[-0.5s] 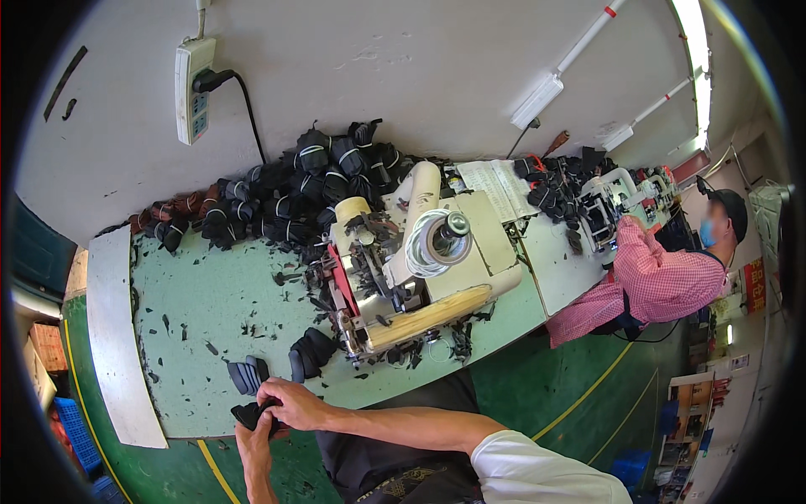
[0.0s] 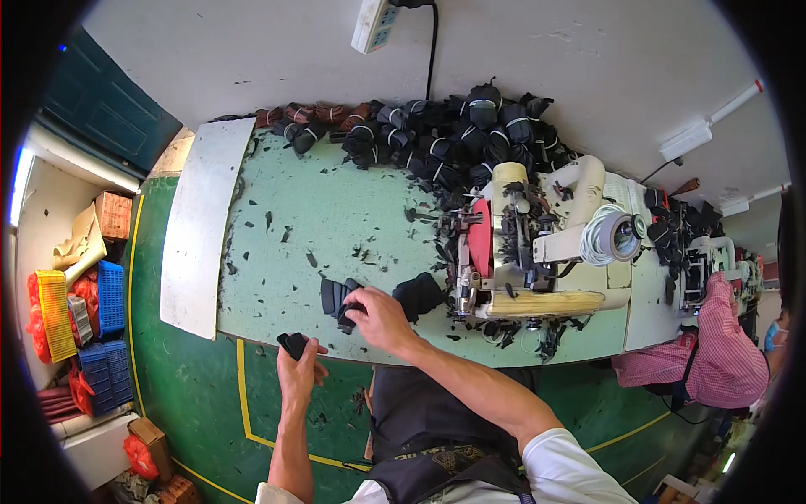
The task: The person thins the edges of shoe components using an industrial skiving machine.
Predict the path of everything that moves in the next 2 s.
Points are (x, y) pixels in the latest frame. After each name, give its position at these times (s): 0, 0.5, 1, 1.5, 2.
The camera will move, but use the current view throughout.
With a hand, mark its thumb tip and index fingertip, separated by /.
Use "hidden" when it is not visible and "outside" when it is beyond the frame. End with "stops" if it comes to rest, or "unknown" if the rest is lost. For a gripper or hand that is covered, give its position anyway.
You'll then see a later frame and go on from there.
small stack of black shoe pieces: (292, 344) (351, 329) (396, 344) (425, 354) (439, 362)
left hand: (316, 341)/(310, 341) (372, 353)/(358, 307) (407, 375)/(393, 338) (436, 378)/(417, 368) (445, 386)/(427, 376)
right hand: (350, 311)/(349, 298) (351, 346)/(364, 332) (401, 356)/(412, 342) (434, 365)/(440, 358) (447, 373)/(454, 360)

